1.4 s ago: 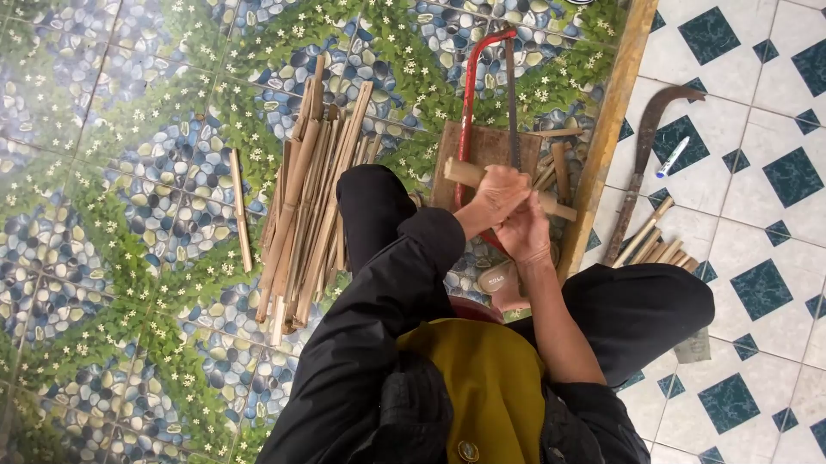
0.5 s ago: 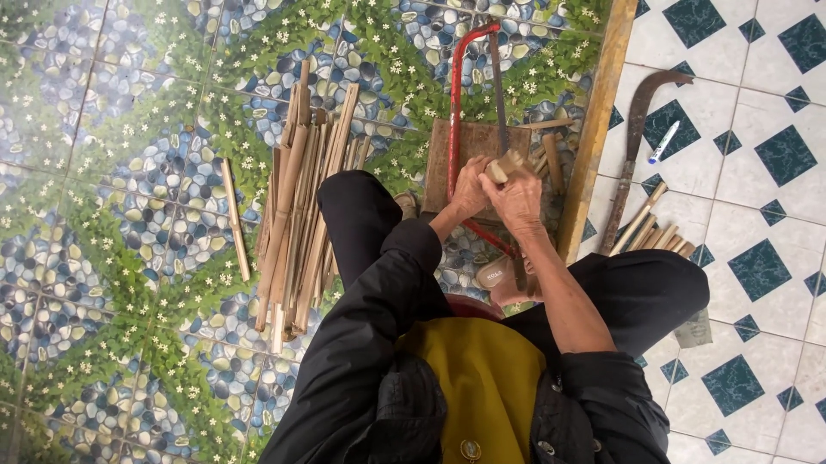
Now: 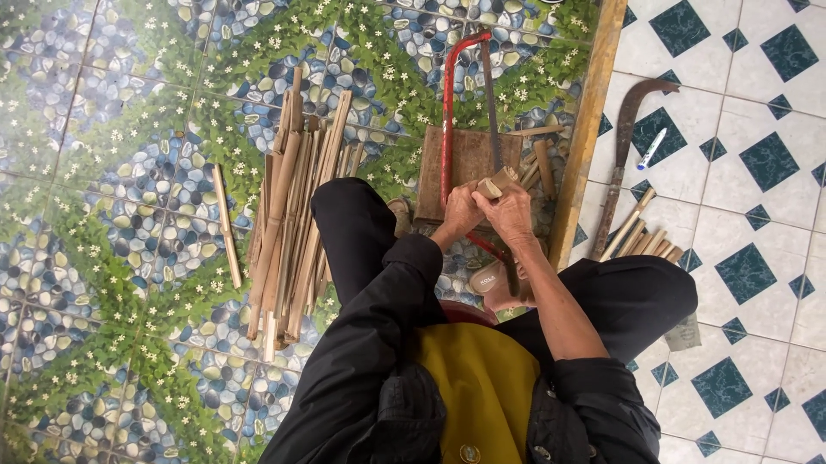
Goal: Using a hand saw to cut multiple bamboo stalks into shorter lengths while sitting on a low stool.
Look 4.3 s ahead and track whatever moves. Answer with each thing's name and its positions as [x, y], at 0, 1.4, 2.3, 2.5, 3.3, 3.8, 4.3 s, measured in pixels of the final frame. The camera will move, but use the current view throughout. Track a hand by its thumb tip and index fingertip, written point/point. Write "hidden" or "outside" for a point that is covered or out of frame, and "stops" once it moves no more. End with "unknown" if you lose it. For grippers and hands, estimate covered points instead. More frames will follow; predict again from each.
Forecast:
bamboo piece with a notched end: [494, 189] [504, 182] [502, 182] [502, 181] [502, 184] [463, 145] [417, 109]
left hand: [493, 199]/[486, 192] [494, 200]/[489, 186] [496, 200]/[488, 186] [498, 201]/[489, 183] [496, 199]/[491, 186] [489, 168]/[480, 161] [418, 136]/[406, 127]
right hand: [473, 192]/[489, 187] [502, 172]/[498, 167] [488, 188]/[495, 171] [488, 190]/[493, 172] [488, 194]/[496, 172] [491, 261]/[511, 242] [505, 252]/[528, 240]

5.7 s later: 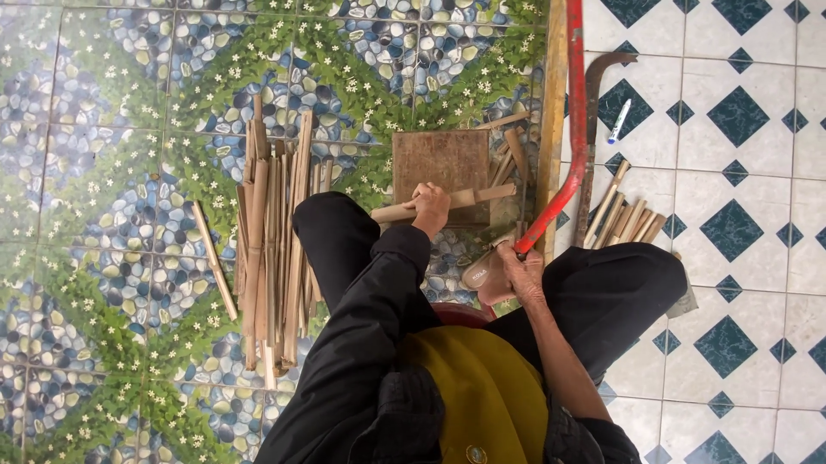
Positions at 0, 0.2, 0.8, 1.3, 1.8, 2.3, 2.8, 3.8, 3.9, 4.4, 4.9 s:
bamboo piece with a notched end: [444, 202] [453, 206] [457, 199] [438, 185] [435, 188] [464, 207] [473, 208] [468, 190] [463, 189] [461, 197] [453, 195]
red-framed hand saw: [578, 110] [561, 112] [551, 135] [566, 110] [549, 129] [608, 110] [633, 122] [656, 150] [662, 151] [585, 138] [523, 161]
left hand: [436, 211]/[433, 201] [448, 208]/[444, 201] [455, 198]/[446, 192] [431, 186]/[425, 180] [427, 192]/[422, 182] [460, 209]/[453, 206] [465, 213]/[465, 214] [477, 187]/[476, 188] [468, 190]/[470, 191] [487, 217]/[464, 192] [475, 208]/[462, 188]
right hand: [501, 247]/[505, 260] [495, 247]/[500, 250] [489, 259]/[501, 262] [523, 244]/[534, 249] [502, 231]/[511, 239] [502, 196]/[515, 208] [502, 196]/[516, 207] [536, 204]/[531, 211] [539, 212]/[531, 216] [511, 261]/[515, 266] [495, 283]/[502, 284]

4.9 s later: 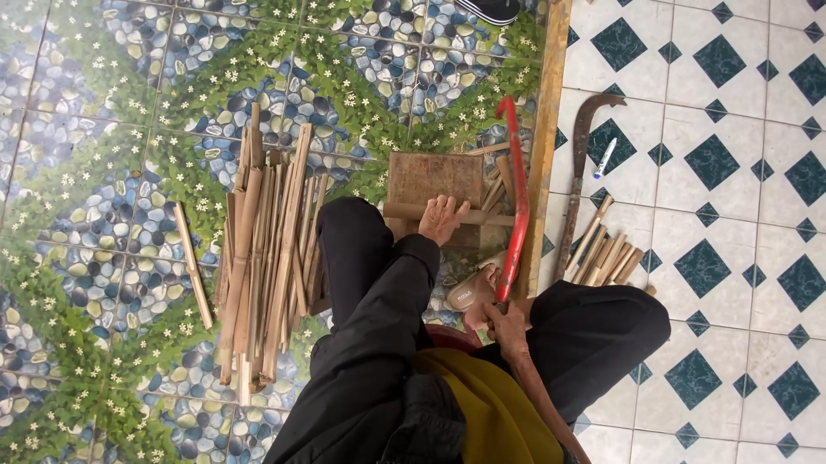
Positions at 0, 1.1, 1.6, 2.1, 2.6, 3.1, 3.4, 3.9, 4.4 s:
red-framed hand saw: [520, 187] [522, 188] [529, 171] [538, 159] [545, 170] [560, 185] [554, 186] [548, 191] [554, 203]
left hand: [469, 229]/[457, 208] [492, 224]/[483, 233] [529, 213]/[534, 211] [550, 219]/[545, 234] [392, 212]/[368, 218] [382, 211]/[382, 207] stops
right hand: [485, 305]/[492, 306] [481, 306]/[485, 315] [480, 303]/[487, 308] [486, 294]/[514, 277] [485, 297]/[519, 284] [488, 302]/[514, 291] [491, 297]/[522, 287] [484, 303]/[518, 292] [496, 301]/[530, 290]

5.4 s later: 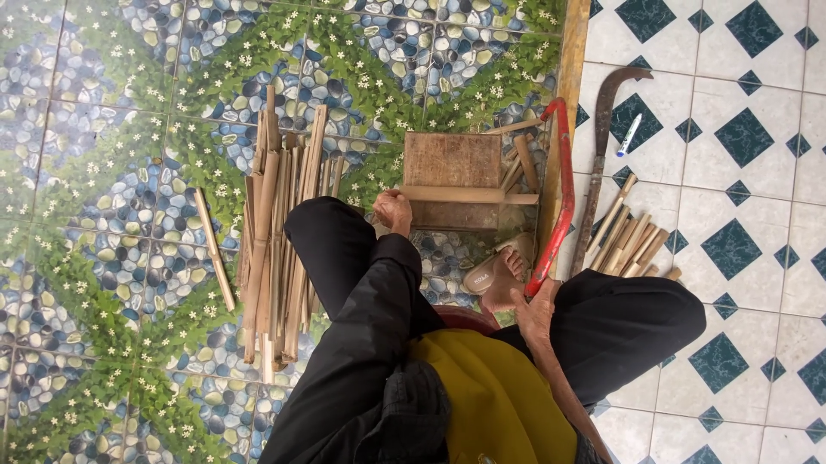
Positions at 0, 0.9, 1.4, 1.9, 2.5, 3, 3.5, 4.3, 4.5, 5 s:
red-framed hand saw: [567, 187] [568, 188] [569, 187] [570, 187] [571, 188] [571, 187] [592, 175] [599, 167] [592, 170] [545, 187]
left hand: [395, 196]/[400, 192] [395, 197]/[398, 193] [396, 196]/[399, 194] [397, 196]/[399, 194] [399, 195]/[400, 194] [399, 194]/[400, 195] [402, 194]/[400, 196] [395, 190]/[386, 195] [424, 188]/[423, 183] [461, 205]/[459, 199]
right hand: [515, 288]/[547, 276] [517, 288]/[540, 277] [519, 287]/[541, 280] [519, 290]/[543, 281] [521, 287]/[544, 279] [521, 288]/[543, 282] [525, 287]/[547, 281] [523, 286]/[545, 279] [520, 288]/[540, 284] [501, 305]/[523, 300]

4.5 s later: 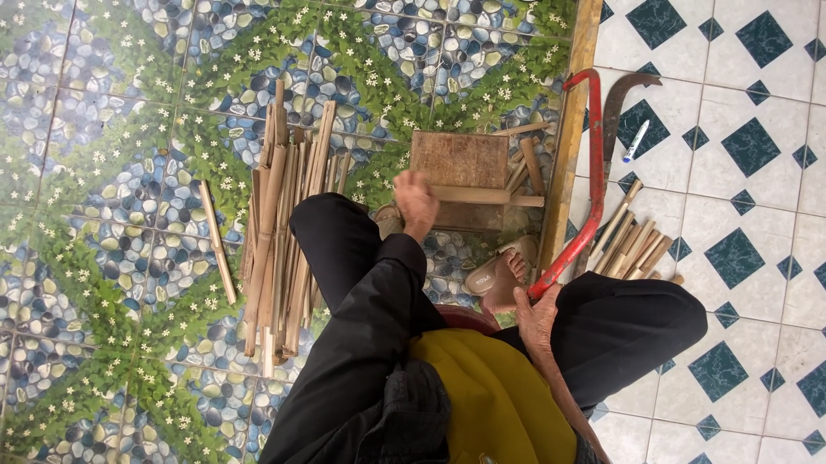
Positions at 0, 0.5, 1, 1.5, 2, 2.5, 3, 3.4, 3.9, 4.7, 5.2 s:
red-framed hand saw: [596, 174] [549, 189] [569, 181] [578, 185] [579, 180] [579, 179] [583, 183] [586, 181] [581, 183] [573, 182] [566, 184]
left hand: [428, 187]/[427, 182] [464, 205]/[462, 199] [410, 206]/[419, 197] [405, 204]/[417, 199] [430, 204]/[431, 206] [462, 222]/[470, 209] [462, 246]/[463, 228] [483, 245]/[486, 236] [485, 250]/[490, 238] [401, 199]/[393, 205] [401, 196]/[398, 193]
right hand: [521, 290]/[541, 287] [502, 306]/[523, 301] [510, 304]/[525, 302] [507, 305]/[532, 290] [509, 308]/[538, 293] [506, 301]/[538, 282] [509, 303]/[542, 284] [506, 299]/[539, 282] [506, 301]/[539, 285] [501, 302]/[524, 289] [495, 303]/[523, 284]

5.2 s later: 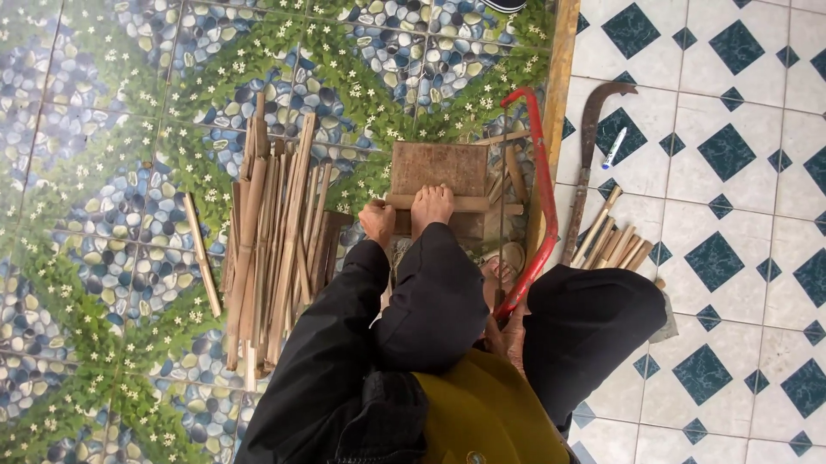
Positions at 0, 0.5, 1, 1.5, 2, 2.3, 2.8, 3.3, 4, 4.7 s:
red-framed hand saw: [546, 193] [543, 195] [545, 197] [548, 202] [549, 202] [548, 209] [533, 212] [535, 210] [537, 208] [525, 214]
left hand: [388, 207]/[385, 203] [385, 205]/[385, 203] [385, 207]/[387, 203] [380, 206]/[384, 207] [382, 207]/[387, 207] [441, 198]/[443, 187] [439, 200]/[438, 189] [385, 208]/[388, 205] [488, 193]/[477, 173] [455, 214]/[443, 193]

